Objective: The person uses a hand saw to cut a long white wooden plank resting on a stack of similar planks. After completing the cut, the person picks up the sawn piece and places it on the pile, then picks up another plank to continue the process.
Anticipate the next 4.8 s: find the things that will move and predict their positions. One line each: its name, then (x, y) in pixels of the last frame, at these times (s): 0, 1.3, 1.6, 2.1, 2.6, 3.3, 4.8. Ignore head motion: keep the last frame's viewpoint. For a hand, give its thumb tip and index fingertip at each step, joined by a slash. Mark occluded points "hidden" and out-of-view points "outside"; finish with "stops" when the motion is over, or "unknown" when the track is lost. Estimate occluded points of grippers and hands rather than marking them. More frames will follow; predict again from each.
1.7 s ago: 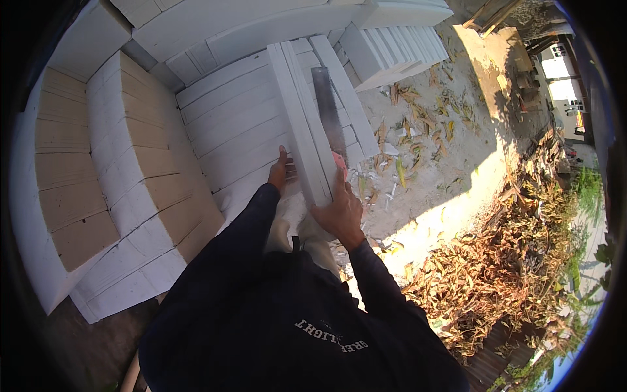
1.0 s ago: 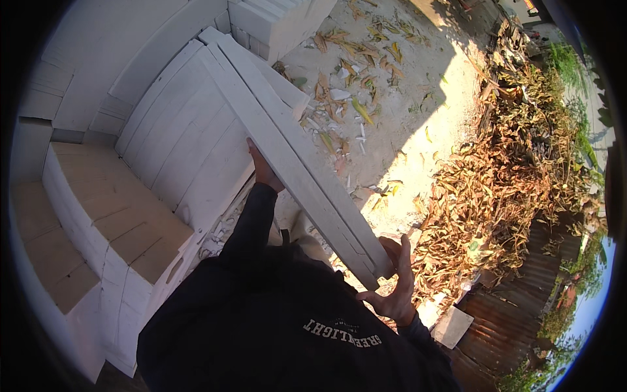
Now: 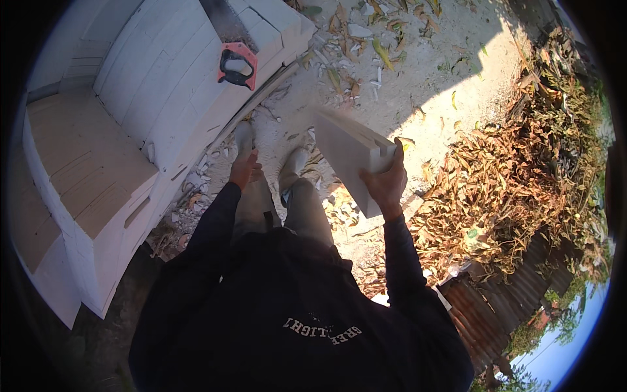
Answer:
long white grooved plank: (351, 157) (330, 159) (335, 173) (336, 211) (365, 179) (189, 88) (186, 87)
left hand: (254, 153)/(255, 155) (217, 250)/(216, 253) (207, 231)/(206, 233) (310, 193)/(321, 214) (343, 142)/(370, 155) (160, 76)/(188, 57) (135, 38)/(129, 25)
right hand: (363, 171)/(397, 141) (342, 169)/(357, 156) (346, 209)/(363, 195) (348, 266)/(380, 244) (355, 292)/(392, 296) (241, 198)/(250, 176) (240, 164)/(261, 139)

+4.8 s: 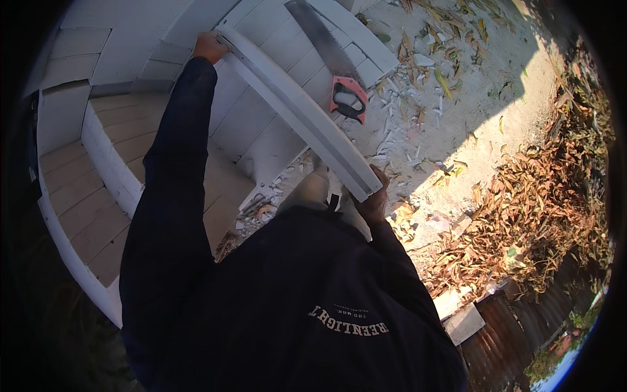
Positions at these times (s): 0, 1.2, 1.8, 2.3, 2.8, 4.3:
long white grooved plank: (302, 110) (303, 103) (306, 121) (318, 107) (325, 103) (379, 75)
left hand: (231, 46)/(222, 31) (262, 145)/(249, 135) (349, 169)/(352, 171) (359, 244)/(358, 243) (343, 233)/(343, 230) (303, 205)/(305, 205)
right hand: (351, 187)/(376, 169) (355, 200)/(381, 164) (370, 177)/(364, 156) (311, 91)/(320, 69) (296, 59)/(311, 58) (410, 127)/(427, 68)

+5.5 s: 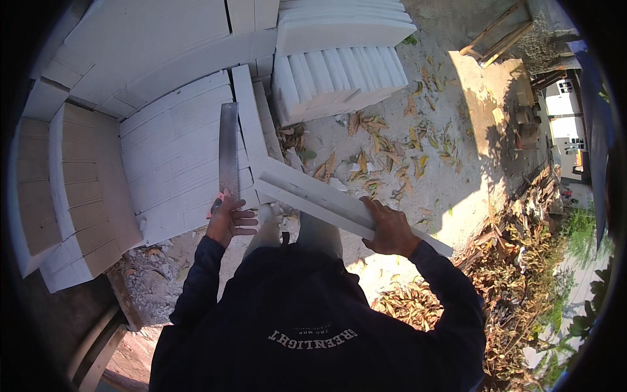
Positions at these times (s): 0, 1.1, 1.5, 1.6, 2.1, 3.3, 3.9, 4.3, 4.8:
long white grooved plank: (343, 208) (348, 56) (350, 47) (350, 47) (350, 55) hidden hidden hidden hidden
long white plain plank: hidden hidden hidden hidden hidden (33, 266) (33, 266) (33, 266) (43, 239)
left hand: (226, 191)/(243, 204) (273, 74)/(281, 69) (270, 66)/(280, 65) (269, 65)/(279, 66) (267, 61)/(275, 66) (242, 226)/(244, 232) (237, 271)/(240, 278) (119, 312)/(126, 310) unknown
right hand: (368, 237)/(365, 197) (369, 64)/(347, 42) (371, 52)/(372, 31) (384, 50)/(396, 36) (396, 45)/(397, 50) (322, 162)/(322, 164) (309, 178)/(310, 177) (280, 166)/(281, 164) (44, 244)/(39, 217)

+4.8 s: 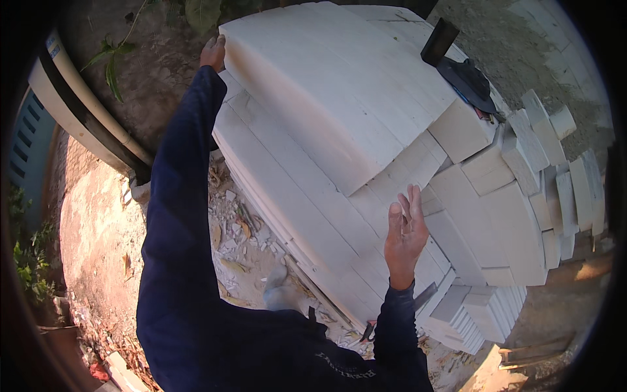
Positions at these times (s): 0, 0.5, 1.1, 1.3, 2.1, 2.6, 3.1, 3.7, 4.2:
long white plain plank: (299, 113) (313, 99) (311, 118) (304, 115) (256, 135) (266, 141) (288, 187) (409, 316) (411, 309)
left hand: (222, 35)/(213, 38) (226, 15)/(214, 30) (227, 20)/(219, 25) (223, 20)/(220, 29) (130, 109)/(132, 117) (142, 121)/(154, 125) (142, 145)/(148, 146) (194, 268)/(192, 260) (244, 331)/(236, 323)
right hand: (396, 207)/(416, 190) (365, 180)/(390, 165) (368, 181)/(395, 166) (363, 179)/(394, 161) (393, 171)/(397, 167) (389, 167)/(393, 158) (402, 172)/(391, 171) (475, 281)/(454, 274) (455, 277)/(441, 281)

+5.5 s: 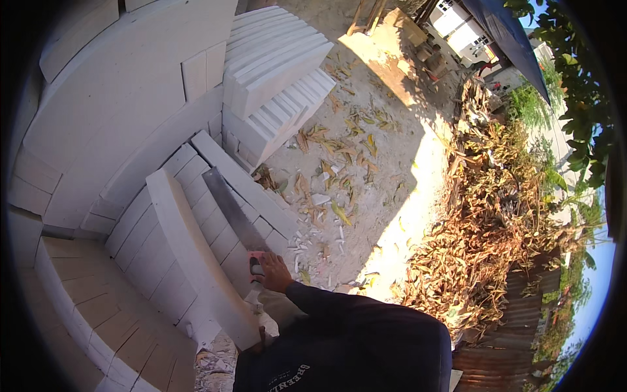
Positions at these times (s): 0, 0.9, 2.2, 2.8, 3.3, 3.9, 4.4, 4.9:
long white plain plank: (201, 260) (204, 260) (208, 266) (208, 271) (215, 282) stops
red-handled hand saw: (238, 220) (250, 236) (246, 346) stops
left hand: (264, 329)/(254, 320) (225, 319)/(222, 311) (221, 297)/(204, 289) (215, 284)/(210, 268) stops
right hand: (256, 274)/(259, 257) (261, 271)/(266, 261) (270, 366)/(268, 353) (264, 369)/(264, 354) (264, 370)/(264, 355) (269, 369)/(268, 353) stops

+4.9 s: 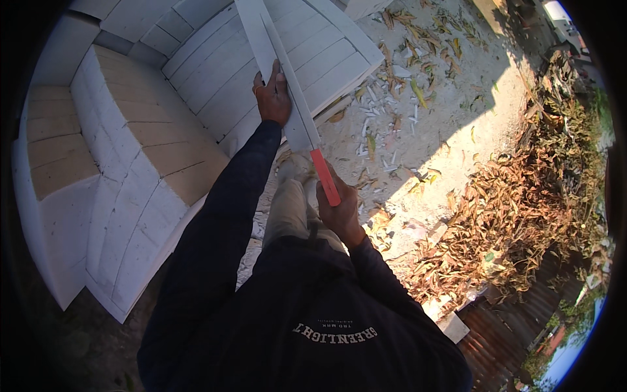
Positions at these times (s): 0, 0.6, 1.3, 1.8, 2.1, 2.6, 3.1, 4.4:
left hand: (282, 75)/(277, 62) (283, 74)/(277, 61) (281, 74)/(276, 61) (280, 75)/(276, 61) (279, 74)/(274, 61) (272, 75)/(258, 67) stops

